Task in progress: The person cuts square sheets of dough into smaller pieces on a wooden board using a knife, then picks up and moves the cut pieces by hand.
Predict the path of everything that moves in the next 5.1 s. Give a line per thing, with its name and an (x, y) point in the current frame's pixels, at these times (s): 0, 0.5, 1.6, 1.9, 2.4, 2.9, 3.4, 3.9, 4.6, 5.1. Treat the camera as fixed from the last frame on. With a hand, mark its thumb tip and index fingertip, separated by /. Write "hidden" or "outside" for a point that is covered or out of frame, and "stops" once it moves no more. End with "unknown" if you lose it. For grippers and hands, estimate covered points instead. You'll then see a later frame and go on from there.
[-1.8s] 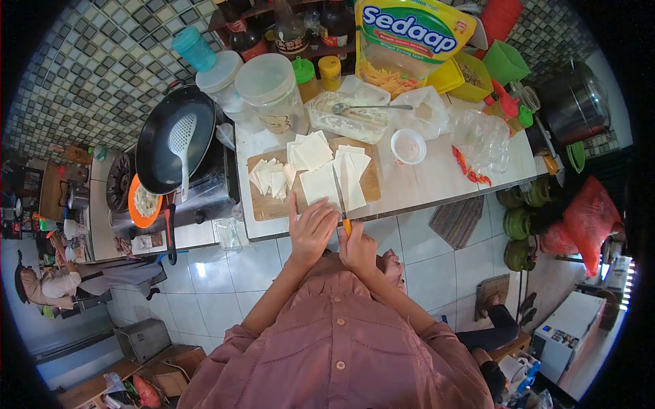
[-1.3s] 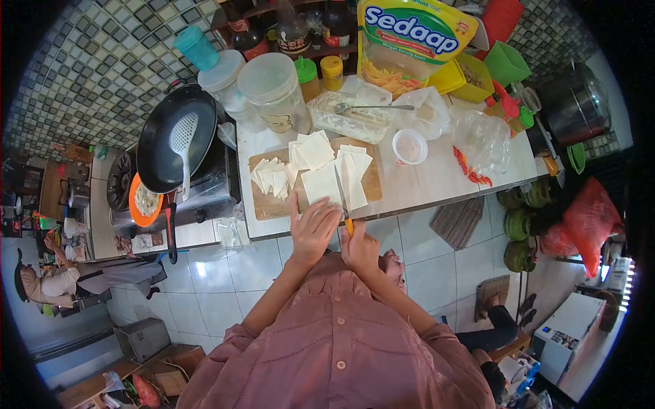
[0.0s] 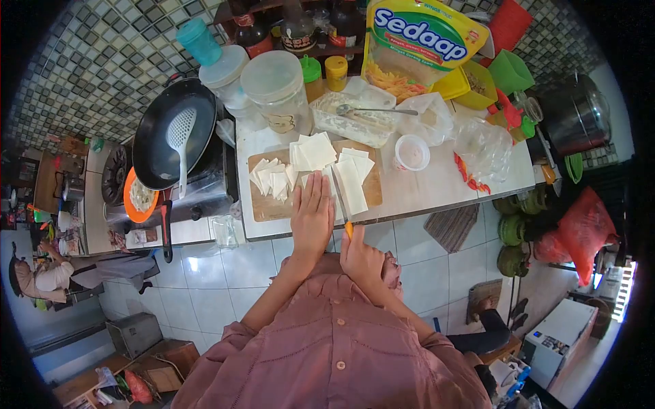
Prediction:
knife with orange handle: (343, 204) (341, 205) (339, 196) (339, 198) (338, 193) (381, 200) (372, 185) (370, 174) (370, 181) (337, 206)
white dough sheet: (319, 184) (319, 186) hidden hidden (319, 186) (319, 190) (316, 193) (313, 213) (329, 195) (328, 193)
white dough sheet: (352, 188) (352, 188) (352, 188) (352, 188) (352, 188) (352, 188) (352, 188) (356, 188) (363, 164) (363, 164)
right hand: (344, 234)/(355, 233) (343, 234)/(353, 234) (340, 226)/(351, 224) (341, 229)/(353, 226) (339, 222)/(351, 221) (365, 232)/(376, 226) (359, 210)/(368, 219) (376, 198)/(384, 203) (368, 208)/(377, 215) (338, 240)/(349, 241)

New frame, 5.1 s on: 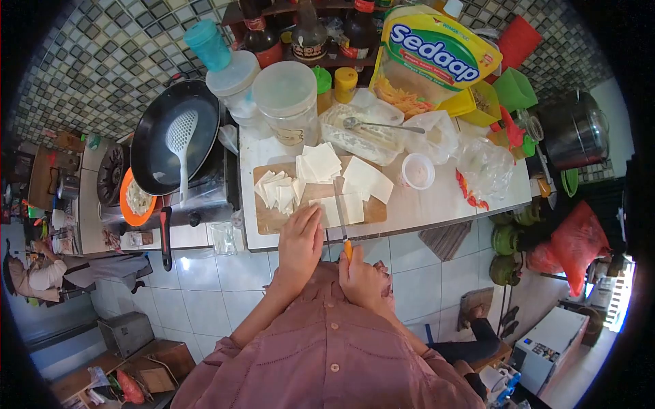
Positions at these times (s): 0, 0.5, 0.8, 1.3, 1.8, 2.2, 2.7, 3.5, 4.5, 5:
knife with orange handle: (343, 222) (341, 221) (341, 222) (342, 222) (340, 218) (340, 215) (372, 237) (395, 226) (402, 214) (397, 216)
white dough sheet: (336, 211) (336, 209) (336, 207) (331, 208) (326, 209) (326, 207) (330, 213) (333, 192) (327, 161) (321, 161)
small white dough square: hidden hidden hidden hidden (351, 206) (351, 206) (351, 206) (354, 211) (346, 173) hidden
left hand: (319, 227)/(319, 211) (325, 221)/(326, 201) (300, 222)/(300, 198) unknown
right hand: (342, 256)/(353, 257) (339, 255)/(351, 257) (338, 255)/(349, 256) (336, 253)/(348, 255) (338, 249)/(349, 250) (336, 247)/(348, 250) (361, 267)/(369, 265) (386, 255)/(388, 254) (395, 245)/(396, 247) (390, 248)/(393, 249)

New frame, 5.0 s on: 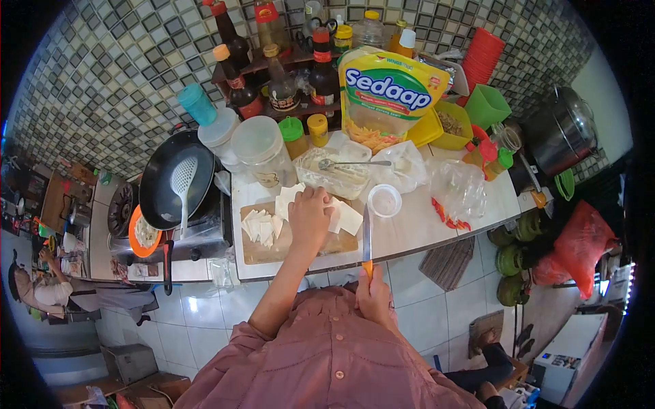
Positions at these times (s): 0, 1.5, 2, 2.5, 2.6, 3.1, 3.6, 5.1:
knife with orange handle: (366, 243) (313, 258) (309, 254) (310, 255) (311, 259) (314, 267) (358, 264) (344, 257)
white dough sheet: (296, 199) (297, 213) stops
white dough sheet: (343, 216) (301, 246) (300, 246) (294, 249) (295, 248) (290, 249) (295, 257) (326, 226)
left hand: (331, 211)/(322, 202) (275, 262)/(273, 248) (299, 255)/(295, 236) (301, 255)/(295, 237) (301, 256)/(295, 237) (302, 256)/(295, 237) (294, 261)/(293, 257) (300, 265)/(309, 257)
right hand: (361, 272)/(365, 275) (314, 285)/(325, 281) (311, 280)/(323, 281) (310, 280)/(322, 280) (311, 285)/(323, 285) (315, 293)/(327, 292) (355, 291)/(361, 293) (339, 281)/(347, 276)

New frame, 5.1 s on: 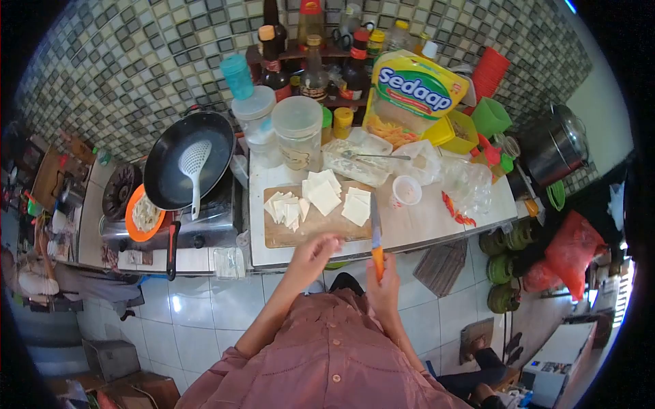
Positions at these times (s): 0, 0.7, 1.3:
knife with orange handle: (376, 237) (238, 216) (260, 199)
left hand: (333, 244)/(339, 238) (240, 231)/(243, 237) (257, 214)/(255, 209)
right hand: (370, 261)/(377, 257) (299, 285)/(309, 263) (315, 221)/(305, 203)

